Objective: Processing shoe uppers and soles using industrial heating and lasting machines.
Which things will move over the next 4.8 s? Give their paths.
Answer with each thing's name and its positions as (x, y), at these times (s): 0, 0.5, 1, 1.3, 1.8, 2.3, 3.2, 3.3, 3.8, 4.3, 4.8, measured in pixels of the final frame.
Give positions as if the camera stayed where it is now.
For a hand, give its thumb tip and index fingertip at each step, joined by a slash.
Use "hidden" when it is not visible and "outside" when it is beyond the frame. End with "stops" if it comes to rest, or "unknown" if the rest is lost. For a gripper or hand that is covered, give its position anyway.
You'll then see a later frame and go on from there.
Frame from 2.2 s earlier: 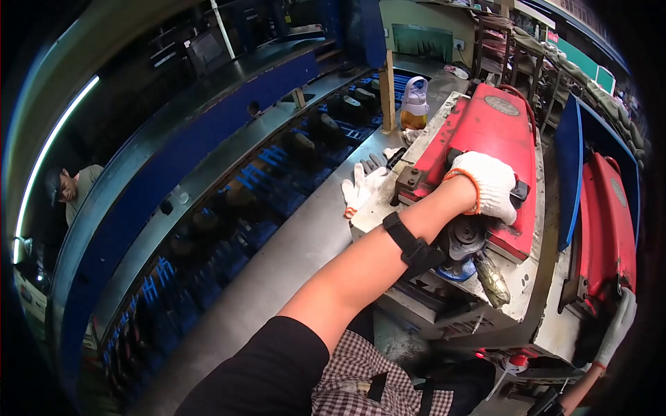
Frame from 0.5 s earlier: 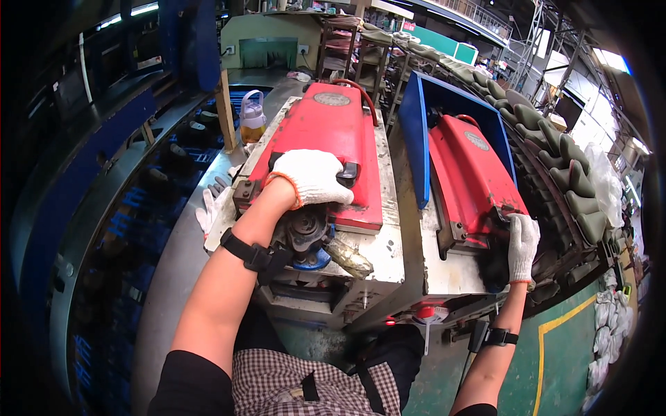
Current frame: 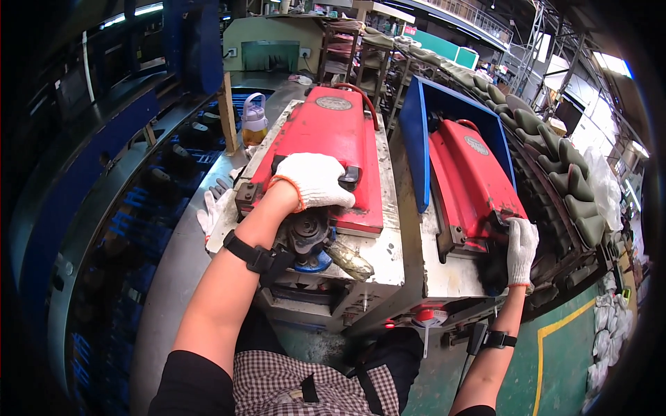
red press lid with black handle: (326, 151) (326, 151) (326, 151) (326, 151) (326, 151) (326, 151) (329, 152) (328, 149) (342, 84) stops
cam latch with taped handle: (326, 243) (326, 243) (326, 243) (326, 243) (326, 243) (326, 243) (293, 247) stops
black leather shoe on last: hidden hidden hidden hidden hidden hidden hidden hidden (312, 175) (293, 170) (171, 204)
left hand: (351, 203)/(328, 186) (351, 203)/(328, 186) (351, 203)/(328, 185) (352, 204)/(329, 185) (352, 203)/(329, 186) (352, 205)/(332, 189) (345, 183)/(336, 168) (345, 154)/(342, 134) (338, 91)/(344, 52) (236, 187)/(256, 177) (162, 196)/(168, 196)
right hand: (513, 224)/(510, 223) (513, 224)/(510, 223) (514, 223)/(510, 223) (514, 224)/(510, 223) (514, 224)/(511, 223) (516, 225)/(515, 221) (268, 280)/(272, 244) (294, 270)/(288, 248) (295, 164)/(320, 131) (338, 143)/(306, 159) (314, 214)/(316, 180)

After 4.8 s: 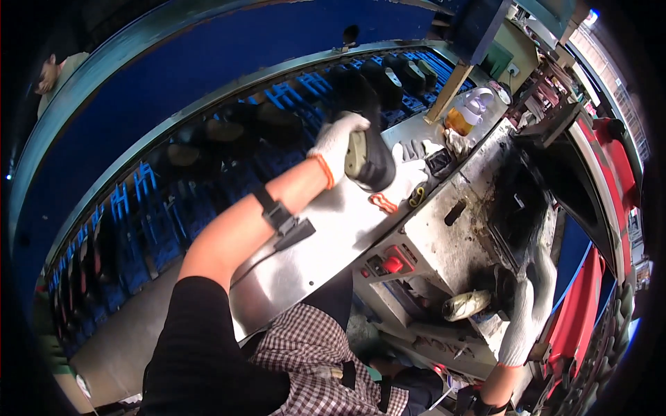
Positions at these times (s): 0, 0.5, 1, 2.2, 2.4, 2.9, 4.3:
red press lid with black handle: (601, 182) (601, 182) (601, 182) (601, 182) (601, 182) (591, 181) (534, 214)
black leather shoe on last: (362, 133) (322, 101) (322, 107) hidden hidden hidden hidden
black leather shoe on last: (276, 127) (276, 127) (264, 119) (535, 216) (521, 205) (535, 211) hidden
left hand: (361, 119)/(365, 122) (345, 110)/(321, 101) (297, 105)/(265, 129) (537, 201)/(524, 187) (594, 175)/(594, 136) (615, 177)/(630, 161) (537, 273)/(525, 249)
right hand: (522, 282)/(537, 251) (526, 306)/(525, 286) (525, 305)/(521, 288) (564, 208)/(546, 196) (519, 193)/(538, 184) (529, 229)/(538, 216) (552, 401)/(559, 398)

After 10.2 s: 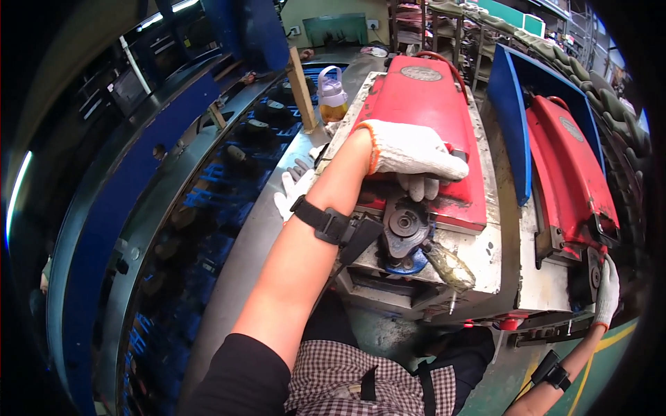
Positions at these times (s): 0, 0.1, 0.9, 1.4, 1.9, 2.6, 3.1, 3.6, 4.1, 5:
red press lid with black handle: (570, 172) (570, 172) (570, 172) (570, 172) (564, 171) (614, 115) (581, 100) stops
cam latch with taped handle: (591, 277) (591, 277) (591, 277) (591, 277) (588, 292) (595, 301) stops
black leather shoe on last: hidden hidden hidden hidden hidden (567, 182) (549, 217) (206, 208) (215, 171) (224, 173)
left hand: (463, 170)/(435, 187) (461, 169)/(433, 187) (458, 170)/(435, 184) (455, 162)/(434, 176) (556, 262)/(576, 233) (622, 153)/(618, 86) (464, 318)/(466, 243) (247, 188)/(255, 187) (242, 166)/(220, 177) (205, 185)/(184, 212)
right hand: (607, 263)/(607, 255) (605, 262)/(605, 254) (604, 262)/(604, 256) (602, 258)/(601, 254) (570, 313)/(580, 295) (571, 196)/(578, 175) (606, 275)/(590, 260) (443, 244)/(444, 221) (454, 242)/(463, 233) (455, 244)/(462, 235)

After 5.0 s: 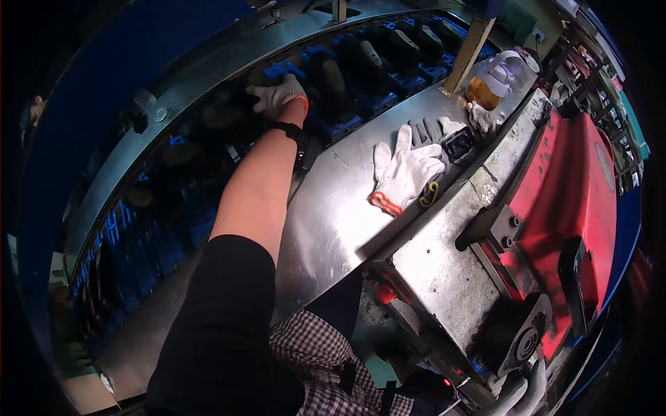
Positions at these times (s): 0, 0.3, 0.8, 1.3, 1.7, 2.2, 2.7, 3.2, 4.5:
black leather shoe on last: (221, 120) (221, 120) (221, 120) (221, 120) (251, 96) (278, 113) hidden hidden hidden
left hand: (289, 74)/(245, 94) (284, 104)/(274, 98) (261, 146)/(259, 137) (277, 73)/(253, 93) (278, 67)/(239, 100) (265, 94)/(278, 91) outside/(506, 340) unknown
right hand: (528, 376)/(533, 363) (533, 374)/(539, 362) (530, 371)/(537, 356) (530, 374)/(538, 360) (529, 377)/(532, 364) (521, 371)/(536, 353) outside/(523, 399) unknown

